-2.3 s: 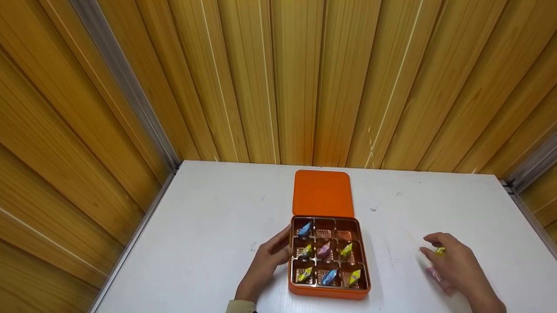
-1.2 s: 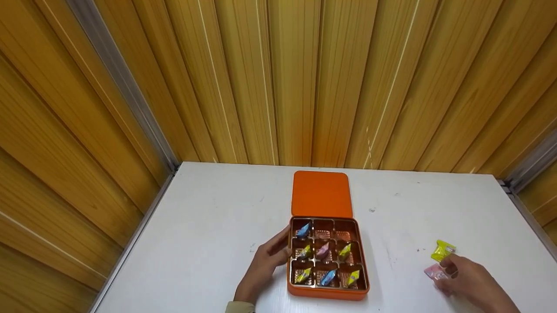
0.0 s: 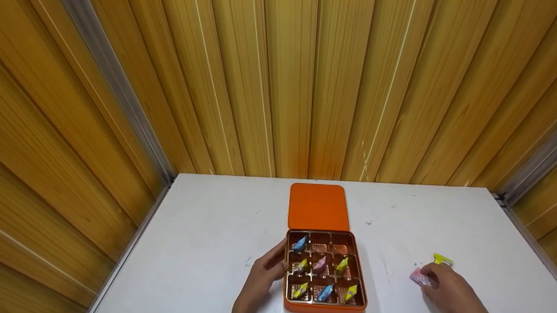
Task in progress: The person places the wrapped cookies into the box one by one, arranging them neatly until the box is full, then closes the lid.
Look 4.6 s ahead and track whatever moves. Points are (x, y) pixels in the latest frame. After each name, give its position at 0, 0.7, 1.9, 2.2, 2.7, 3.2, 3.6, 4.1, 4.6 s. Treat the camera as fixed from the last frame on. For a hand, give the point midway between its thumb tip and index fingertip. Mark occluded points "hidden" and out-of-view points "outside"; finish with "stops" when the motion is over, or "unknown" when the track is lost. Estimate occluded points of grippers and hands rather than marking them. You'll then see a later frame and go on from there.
pink wrapped cookie: (422, 277) (427, 273) (425, 273) (425, 274) (423, 274) (407, 267) (387, 254) (368, 244) (349, 239)
right hand: (425, 285) (431, 282) (431, 283) (431, 283) (429, 282) (410, 272) (393, 258) (370, 250) (351, 246)

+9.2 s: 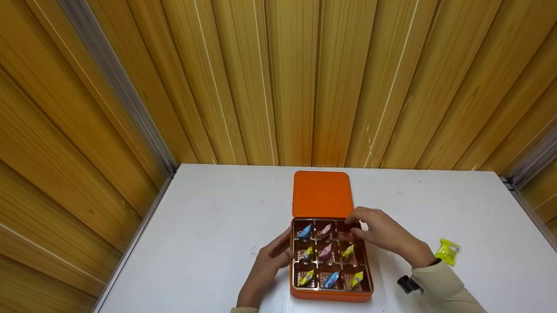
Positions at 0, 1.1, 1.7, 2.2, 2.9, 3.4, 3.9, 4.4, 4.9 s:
right hand: (354, 231) (394, 235) (423, 236) (436, 244) (444, 252) (449, 252) (450, 247) (451, 245) (450, 250)

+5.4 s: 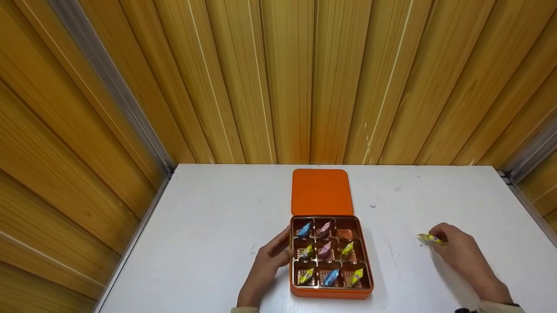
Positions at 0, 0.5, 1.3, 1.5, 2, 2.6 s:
yellow wrapped cookie: (431, 239) (414, 234) (385, 227) (377, 226) (362, 224) (351, 228)
right hand: (437, 244) (419, 239) (388, 231) (380, 230) (365, 228) (356, 231)

